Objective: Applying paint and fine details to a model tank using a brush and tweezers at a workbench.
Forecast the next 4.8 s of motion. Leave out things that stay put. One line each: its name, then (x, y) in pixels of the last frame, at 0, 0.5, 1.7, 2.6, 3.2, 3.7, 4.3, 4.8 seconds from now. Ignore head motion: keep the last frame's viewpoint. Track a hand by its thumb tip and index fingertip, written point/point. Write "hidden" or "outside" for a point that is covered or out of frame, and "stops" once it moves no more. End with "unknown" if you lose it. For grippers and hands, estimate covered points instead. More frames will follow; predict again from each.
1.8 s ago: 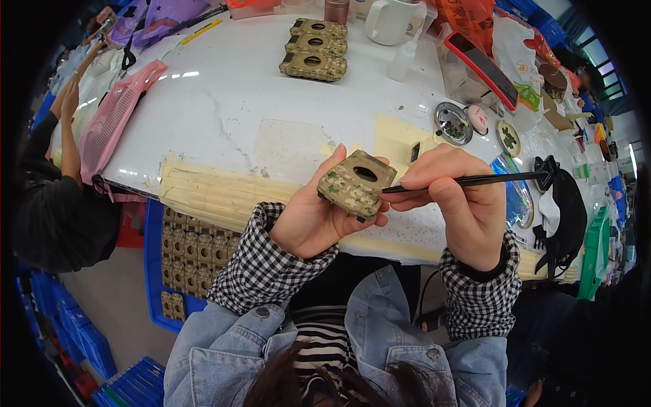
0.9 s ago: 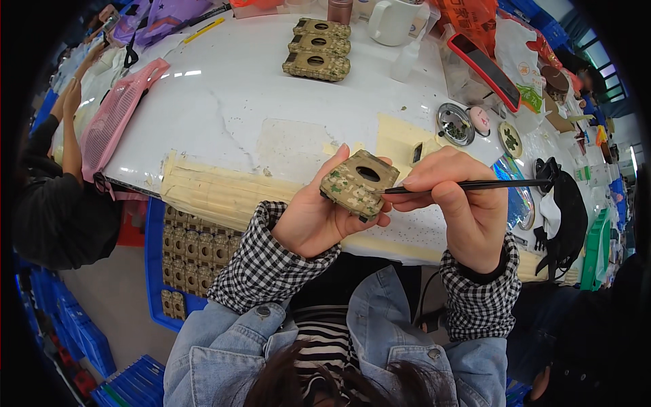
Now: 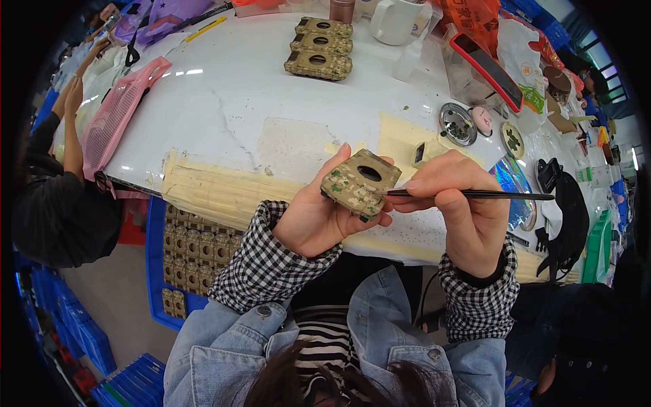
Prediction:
black tweezers: (471, 193) (470, 195) (469, 197) (467, 194) (468, 196) (467, 197) (466, 197) (508, 191)
left hand: (335, 146)/(390, 167) (334, 146)/(389, 166) (333, 147)/(389, 166) (333, 145)/(389, 165) (334, 148)/(389, 162) (334, 147)/(389, 162) (333, 146)/(389, 160) (326, 145)/(380, 154)
right hand: (430, 194)/(416, 185) (425, 195)/(414, 187) (424, 201)/(414, 187) (422, 198)/(412, 184) (425, 196)/(413, 189) (421, 199)/(409, 187) (421, 203)/(411, 188) (519, 187)/(479, 165)

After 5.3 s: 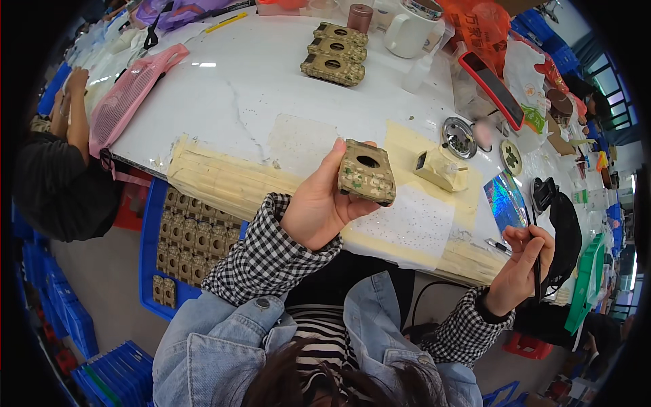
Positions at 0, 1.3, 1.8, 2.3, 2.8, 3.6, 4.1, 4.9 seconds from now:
camouflage model tank hull: (366, 172) (374, 188) (352, 170) (249, 113) (248, 90) stops
camouflage model tank hull: (333, 69) (333, 69) (333, 69) (333, 69) (333, 69) (381, 231) (423, 274) (342, 133)
black tweezers: (536, 254) (516, 251) (514, 250) (513, 250) (509, 256) (491, 282) (481, 294) (493, 202)
left hand: (329, 142)/(375, 148) (353, 157)/(377, 136) (318, 152)/(336, 123) (246, 129)/(234, 97) (298, 85)/(305, 58) (357, 241)/(372, 206) (403, 313)/(419, 219) (300, 119)/(343, 105)
right hand: (540, 239)/(530, 228) (520, 230)/(515, 222) unknown

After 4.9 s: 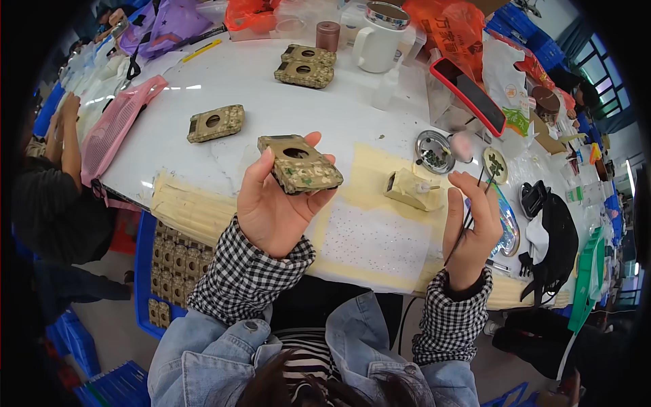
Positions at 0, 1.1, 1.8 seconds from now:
camouflage model tank hull: (299, 164) (344, 197) (346, 200)
black tweezers: (469, 219) (479, 252) (443, 239)
thin applicator with pale yellow handle: (432, 187) (449, 229) (406, 213)
left hand: (259, 153)/(302, 133) (326, 180)/(348, 157) (333, 186)/(349, 157)
right hand: (452, 191)/(458, 179) (457, 228)/(458, 218) (410, 213)/(412, 209)

